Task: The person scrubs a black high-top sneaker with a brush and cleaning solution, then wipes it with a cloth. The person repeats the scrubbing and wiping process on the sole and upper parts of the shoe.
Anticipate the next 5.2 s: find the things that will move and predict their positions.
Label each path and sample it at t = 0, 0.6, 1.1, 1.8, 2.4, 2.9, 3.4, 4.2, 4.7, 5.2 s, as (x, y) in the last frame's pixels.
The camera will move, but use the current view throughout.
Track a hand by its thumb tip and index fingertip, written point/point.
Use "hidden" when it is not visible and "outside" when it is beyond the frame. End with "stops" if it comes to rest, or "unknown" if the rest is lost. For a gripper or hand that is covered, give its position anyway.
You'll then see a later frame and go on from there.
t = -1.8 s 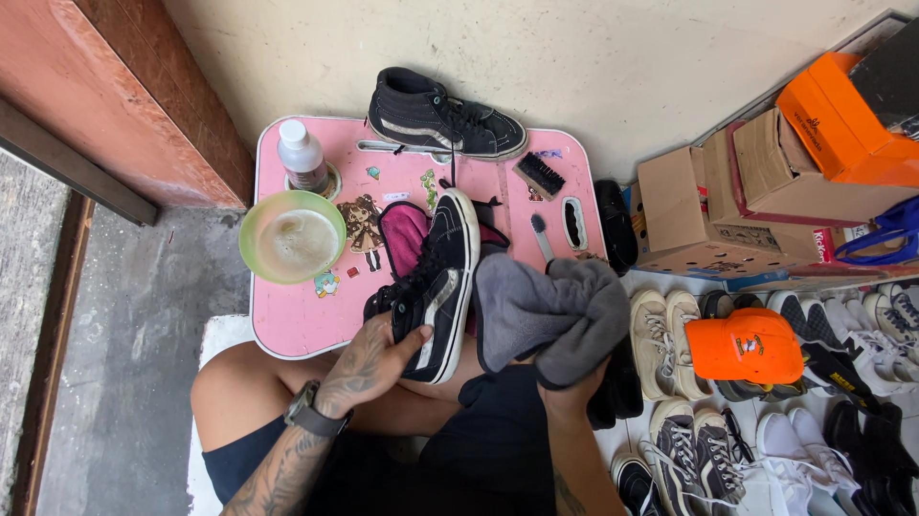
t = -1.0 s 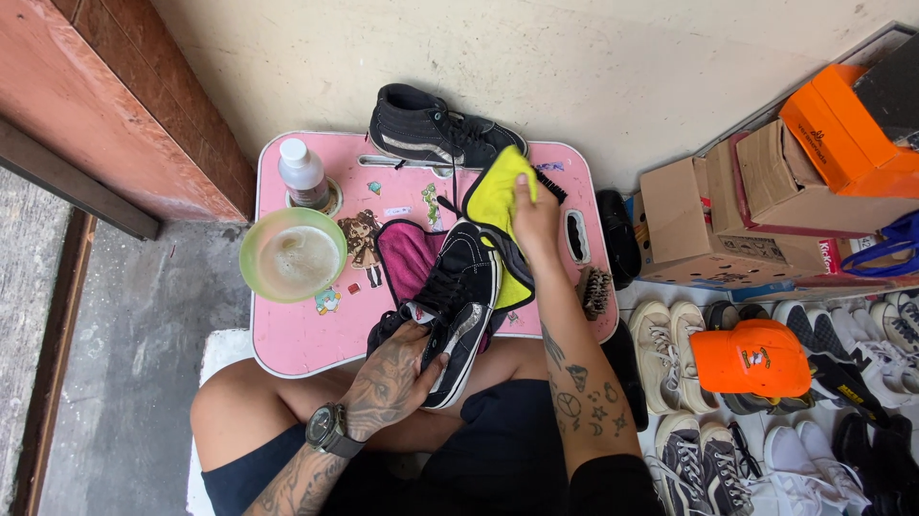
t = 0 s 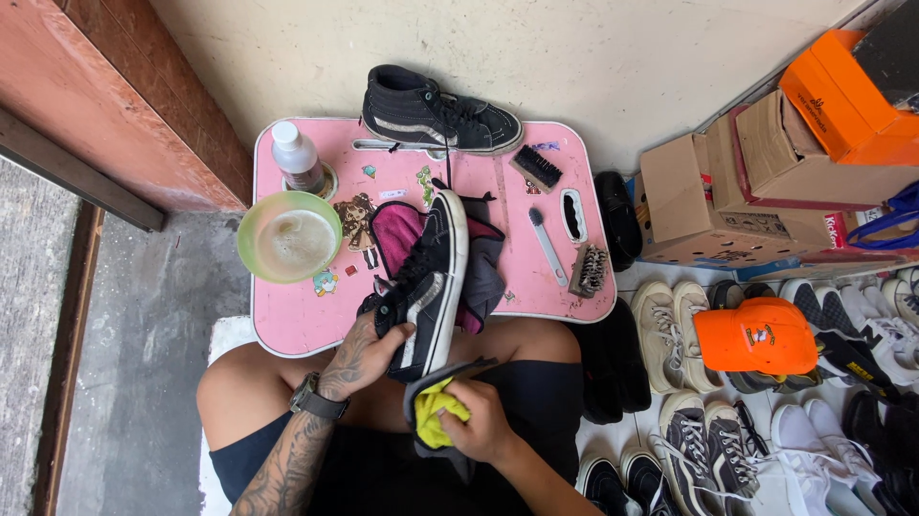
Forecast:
black high-top sneaker: (427, 287) (409, 296) (417, 291) (424, 301) (411, 325) (387, 326) (434, 261) stops
yellow and gray microfiber cloth: (438, 411) (436, 277) (439, 396) (463, 393) (509, 361) (510, 366) (543, 317) (474, 434) (313, 468) (236, 515)
magenta and gray cloth: (405, 244) (405, 244) (405, 244) (405, 244) (405, 244) (405, 244) (484, 276) (473, 273) stops
left hand: (407, 327)/(395, 342) (401, 313)/(388, 334) (400, 324)/(390, 341) (437, 389)/(409, 367) (417, 320)/(403, 324) (389, 240)/(385, 247) (443, 175)/(427, 193) (465, 448)/(455, 433) (260, 457)/(229, 487) (106, 465)/(111, 472)
right hand: (436, 405)/(444, 406) (430, 276)/(440, 256) (410, 406)/(427, 406) (476, 392)/(484, 333) (556, 327)/(545, 288) (491, 326)/(505, 294) (549, 285)/(555, 279) (483, 429)/(498, 419) (394, 448)/(417, 440) (339, 418)/(319, 405)

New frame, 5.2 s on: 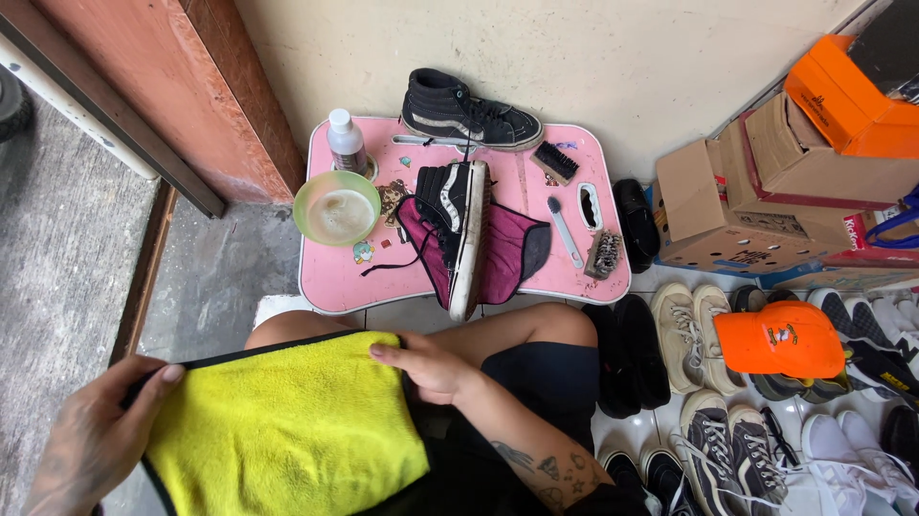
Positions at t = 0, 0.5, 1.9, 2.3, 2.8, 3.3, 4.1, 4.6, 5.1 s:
black high-top sneaker: (457, 229) (457, 229) (445, 234) (446, 197) (450, 197) (450, 196) (452, 202) (442, 202) (442, 198)
yellow and gray microfiber cloth: (280, 427) (308, 386) (303, 350) stops
wooden scrub brush with pale bristles: (603, 254) (603, 254) (433, 166) (326, 209) (325, 173) (459, 215) (468, 197) (468, 187) (471, 176)
left hand: (177, 374)/(178, 385) (229, 294)/(230, 311) (459, 299)/(426, 247) (448, 299)/(419, 250) (446, 287)/(418, 247) (444, 277)/(429, 241) (442, 267)/(431, 229) (480, 279)/(487, 271) (484, 269)/(486, 258)
right hand: (372, 352)/(355, 345) (366, 314)/(369, 308) (440, 158)/(426, 144) (331, 224)/(331, 201) (334, 178)/(329, 149) (439, 241)/(450, 201) (450, 217)/(441, 180) (452, 207)/(449, 166) (448, 201)/(463, 162)

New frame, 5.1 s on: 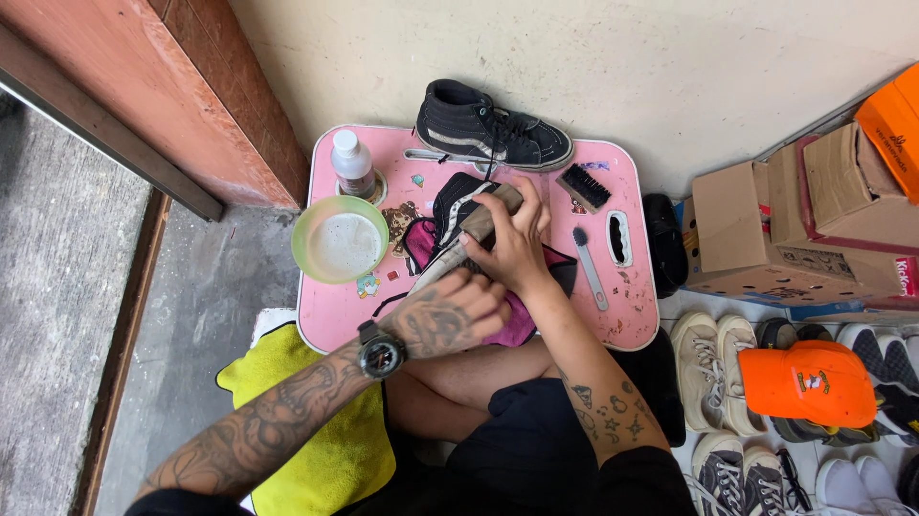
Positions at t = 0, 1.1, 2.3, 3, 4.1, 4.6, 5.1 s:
black high-top sneaker: (454, 236) (465, 251) (464, 247) (466, 253) (473, 256) (472, 254) (463, 246)
wooden scrub brush with pale bristles: (488, 214) (513, 215) (489, 247) (509, 217) (528, 186) (542, 187) (475, 252)
left hand: (497, 329)/(500, 314) (450, 319)/(448, 275) (447, 321)/(439, 281) (447, 325)/(443, 286) (440, 322)/(438, 285) stops
right hand: (460, 240)/(480, 197) (491, 240)/(497, 196) (467, 270)/(468, 224) (483, 237)/(491, 195) (510, 194)/(508, 169) (521, 193)/(532, 165) (452, 283)/(449, 236)

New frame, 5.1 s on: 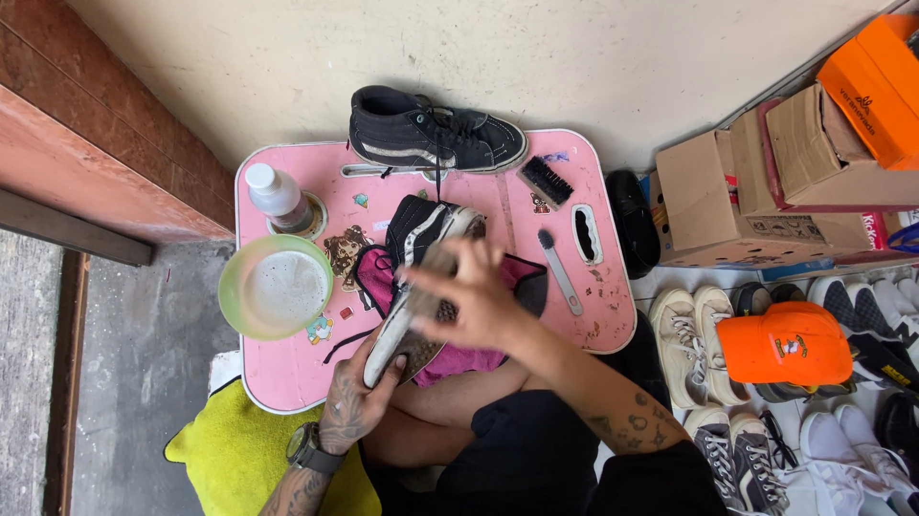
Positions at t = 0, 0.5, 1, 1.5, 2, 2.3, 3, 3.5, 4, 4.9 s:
black high-top sneaker: (419, 272) (415, 283) (416, 283) (433, 250) (429, 266) (433, 256) (436, 273) (435, 257) (436, 250) (435, 264)
wooden scrub brush with pale bristles: (431, 284) (466, 241) (454, 251) (417, 315) (461, 274) (439, 297) (479, 225) (439, 308) (442, 303) (460, 272)
left hand: (402, 360)/(395, 321) (403, 359)/(394, 321) (407, 360)/(379, 311) (415, 352)/(409, 307) (431, 339)/(420, 316) (429, 342)/(419, 321) (430, 339)/(418, 312) (424, 343)/(411, 317) (431, 338)/(415, 326) (428, 339)/(412, 314)
right hand: (410, 321)/(398, 272) (436, 264)/(447, 216) (426, 275)/(434, 224) (399, 357)/(392, 296) (438, 313)/(437, 260) (421, 337)/(409, 281) (459, 255)/(465, 204) (425, 352)/(415, 298) (428, 342)/(414, 289) (437, 306)/(436, 255)

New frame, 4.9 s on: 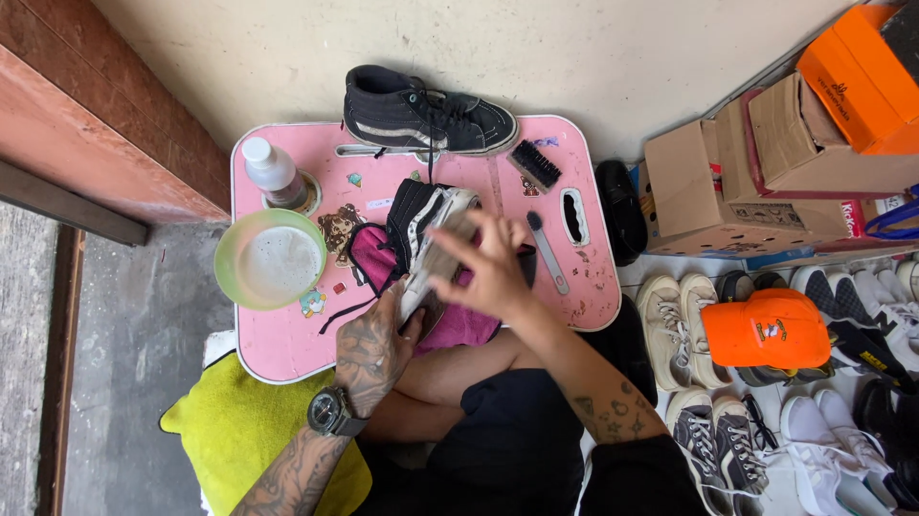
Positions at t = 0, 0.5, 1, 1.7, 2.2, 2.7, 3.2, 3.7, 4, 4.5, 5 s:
black high-top sneaker: (425, 241) (424, 252) (430, 243) (429, 259) (430, 259) (425, 259) (430, 249) (436, 253) (440, 253) (437, 269) (461, 260)
wooden scrub brush with pale bristles: (449, 247) (469, 219) (422, 303) (449, 291) (452, 284) (471, 234) (435, 286) (449, 296) (457, 275) (473, 257) (499, 290)
left hand: (418, 314)/(403, 290) (424, 321)/(403, 282) (410, 350)/(405, 328) (417, 336)/(411, 320) (421, 337)/(412, 310) (419, 338)/(408, 315) (418, 340)/(412, 315) (432, 347)/(422, 317) (426, 346)/(426, 324) (444, 362)/(421, 323) (476, 339)/(467, 314)
right hand: (427, 279)/(426, 229) (448, 253)/(449, 201) (397, 345)/(391, 291) (471, 281)/(447, 253) (431, 309)/(456, 252) (453, 258)/(475, 212) (415, 316)/(427, 256) (428, 322)/(446, 268) (433, 304)/(452, 252) (452, 287)/(470, 238) (471, 321)/(497, 267)

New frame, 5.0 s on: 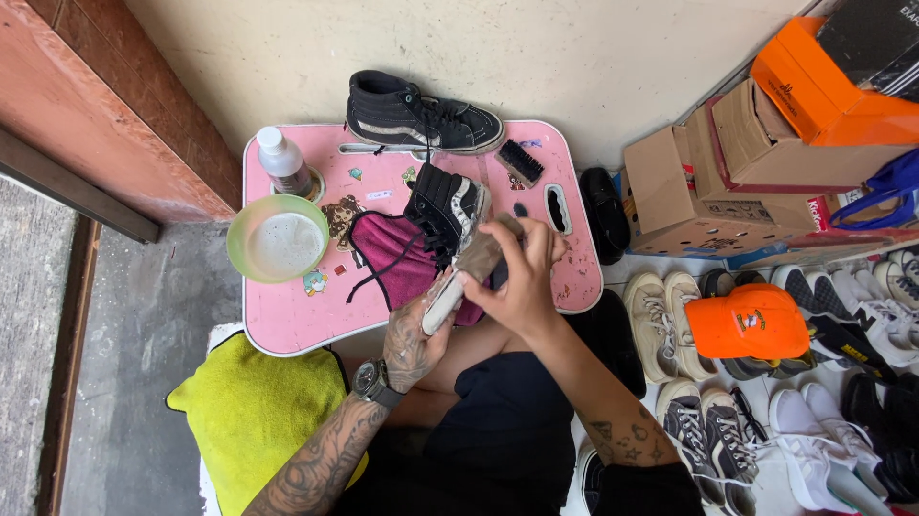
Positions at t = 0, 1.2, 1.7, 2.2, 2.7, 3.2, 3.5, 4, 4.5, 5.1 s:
black high-top sneaker: (451, 234) (446, 248) (461, 225) (470, 234) (470, 224) (473, 232) (479, 237) (464, 230) (464, 195) (440, 217)
wooden scrub brush with pale bristles: (484, 251) (491, 236) (470, 315) (499, 311) (498, 297) (528, 270) (551, 266) (563, 243) (569, 219) (553, 226)
left hand: (465, 306)/(457, 283) (468, 328)/(454, 286) (486, 314)/(482, 272) (497, 328)/(490, 280) (499, 296)/(492, 252) (507, 296)/(496, 260) (510, 303)/(504, 269) (521, 279)/(505, 250) (527, 246)/(533, 214) (534, 248)/(521, 226)
right hand: (459, 281)/(481, 229) (479, 251)/(489, 217) (446, 358)/(450, 301) (471, 358)/(489, 297) (473, 339)/(487, 285) (498, 303)/(519, 254) (525, 298)/(541, 245) (528, 287)/(555, 218) (546, 241)/(568, 188) (514, 265)/(552, 199)

